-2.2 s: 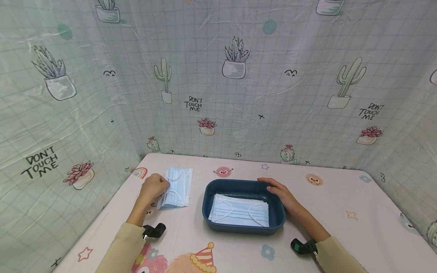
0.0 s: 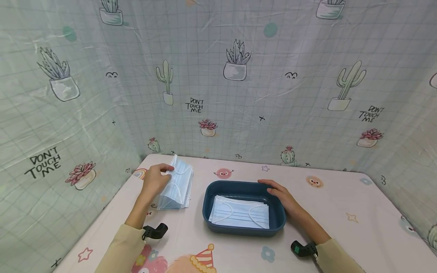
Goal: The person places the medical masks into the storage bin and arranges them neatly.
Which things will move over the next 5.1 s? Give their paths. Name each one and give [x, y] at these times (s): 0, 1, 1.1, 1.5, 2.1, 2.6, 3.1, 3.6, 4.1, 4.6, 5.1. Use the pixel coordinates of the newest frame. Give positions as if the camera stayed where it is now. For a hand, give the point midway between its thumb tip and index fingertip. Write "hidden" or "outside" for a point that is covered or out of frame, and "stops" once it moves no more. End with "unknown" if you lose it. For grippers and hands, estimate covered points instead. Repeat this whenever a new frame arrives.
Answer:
light blue medical mask: [177, 182] [179, 185] [180, 185] [182, 186] [184, 187] [186, 190] [186, 190] [189, 192] stops
left hand: [168, 173] [173, 176] [174, 176] [176, 177] [178, 177] [181, 179] [182, 179] [185, 181] stops

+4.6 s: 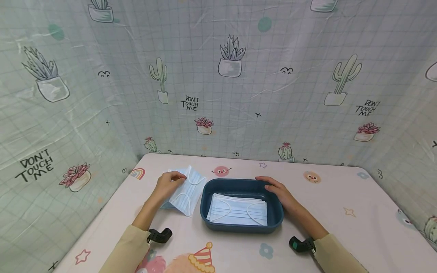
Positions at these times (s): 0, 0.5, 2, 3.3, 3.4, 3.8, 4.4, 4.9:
light blue medical mask: [187, 190] [188, 188] [203, 167] [231, 184] [233, 188] [240, 201] [239, 207] [238, 208]
left hand: [182, 180] [184, 178] [194, 165] [226, 174] [230, 177] [240, 190] [242, 197] [239, 197]

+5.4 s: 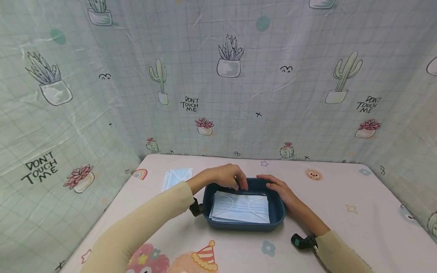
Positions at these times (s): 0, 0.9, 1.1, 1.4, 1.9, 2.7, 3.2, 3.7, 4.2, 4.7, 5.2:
left hand: [241, 189] [203, 164] [192, 164] [180, 166] [170, 169] [170, 183] [169, 185] [169, 186] [168, 185] [168, 185] [169, 182]

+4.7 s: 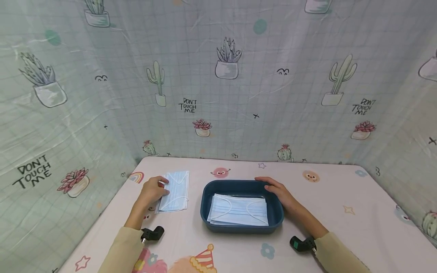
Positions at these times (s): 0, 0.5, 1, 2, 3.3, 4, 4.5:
light blue medical mask: [174, 191] [175, 190] [179, 187] [186, 175] [198, 174] [208, 178] [220, 178]
left hand: [165, 188] [166, 185] [173, 180] [181, 170] [196, 171] [208, 177] [221, 178]

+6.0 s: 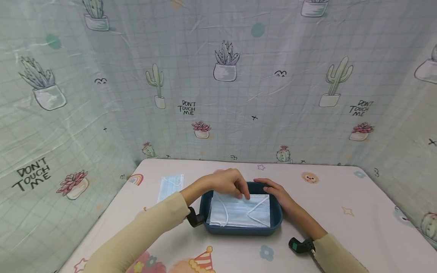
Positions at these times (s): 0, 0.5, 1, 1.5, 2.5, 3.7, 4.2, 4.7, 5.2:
left hand: [244, 199] [242, 199] [239, 197] [241, 198] [225, 182] [170, 178] [166, 181] [167, 185] [173, 188]

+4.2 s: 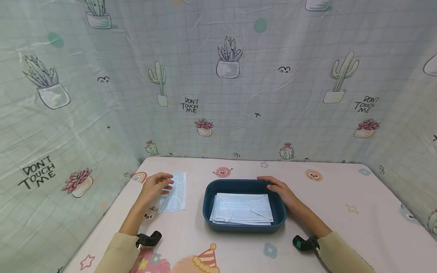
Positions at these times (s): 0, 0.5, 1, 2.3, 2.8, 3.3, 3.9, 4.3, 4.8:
left hand: [169, 179] [170, 182] [176, 185] [175, 193] [175, 193] [176, 193] [173, 192] stops

